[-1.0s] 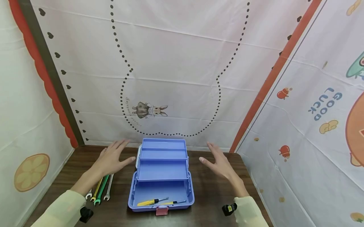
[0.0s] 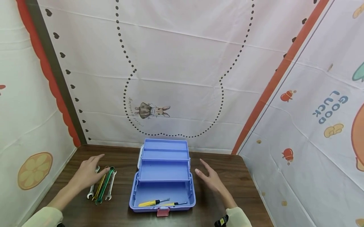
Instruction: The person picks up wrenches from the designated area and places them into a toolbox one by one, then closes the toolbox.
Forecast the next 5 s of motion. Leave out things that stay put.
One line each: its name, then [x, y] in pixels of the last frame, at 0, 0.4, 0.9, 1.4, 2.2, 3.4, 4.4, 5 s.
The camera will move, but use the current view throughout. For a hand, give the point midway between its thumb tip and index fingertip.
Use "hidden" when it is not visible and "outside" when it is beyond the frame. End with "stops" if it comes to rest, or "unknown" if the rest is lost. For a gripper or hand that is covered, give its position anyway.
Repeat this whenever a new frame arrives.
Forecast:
large silver open-end wrench: [93, 186] [93, 186] [93, 186] [93, 186] [94, 181] [96, 178] [96, 171] [108, 164]
left hand: [104, 162] [95, 165] [87, 172] [86, 177] [90, 180] [92, 181] [91, 174] [107, 167]
right hand: [196, 165] [194, 170] [192, 173] [190, 175] [189, 179] stops

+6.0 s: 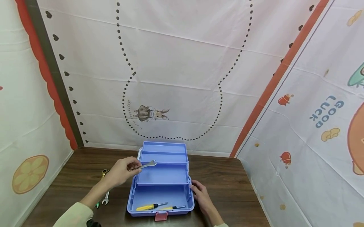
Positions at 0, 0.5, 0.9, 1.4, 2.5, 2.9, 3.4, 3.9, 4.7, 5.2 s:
large silver open-end wrench: [142, 167] [152, 169] [154, 171] [160, 174] [162, 177] [164, 180] stops
left hand: [138, 170] [147, 171] [149, 174] [157, 177] [161, 179] [161, 179] [161, 175] [156, 174] [130, 165] [116, 163]

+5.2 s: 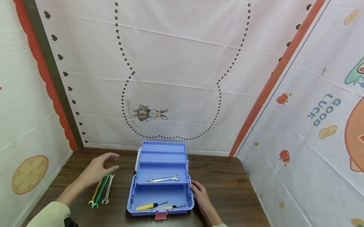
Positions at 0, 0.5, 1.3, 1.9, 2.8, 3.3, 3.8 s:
left hand: [116, 163] [109, 163] [102, 170] [98, 176] [95, 184] stops

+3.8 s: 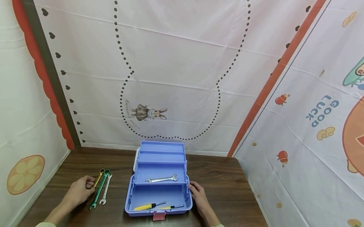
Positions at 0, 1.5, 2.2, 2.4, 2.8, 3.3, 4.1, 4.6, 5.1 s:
gold ratchet wrench: [96, 185] [102, 167] [128, 165] [131, 164] [141, 167] [148, 171] [154, 169] stops
left hand: [90, 185] [98, 170] [123, 168] [125, 168] [135, 171] [143, 174] [150, 174] stops

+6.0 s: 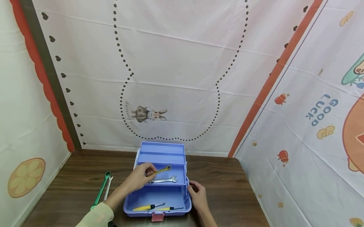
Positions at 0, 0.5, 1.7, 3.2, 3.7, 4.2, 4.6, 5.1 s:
left hand: [154, 176] [156, 176] [159, 177] [114, 169] [106, 174] [98, 181] [97, 186] [100, 187]

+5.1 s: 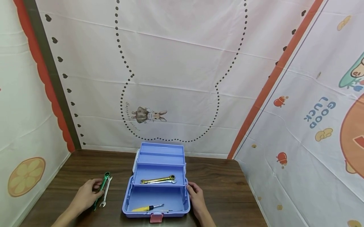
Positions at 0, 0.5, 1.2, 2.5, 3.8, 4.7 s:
green ratchet wrench: [101, 189] [101, 188] [101, 186] [99, 180] [119, 171] [139, 170]
left hand: [99, 187] [98, 186] [97, 186] [94, 182] [117, 173] [136, 173]

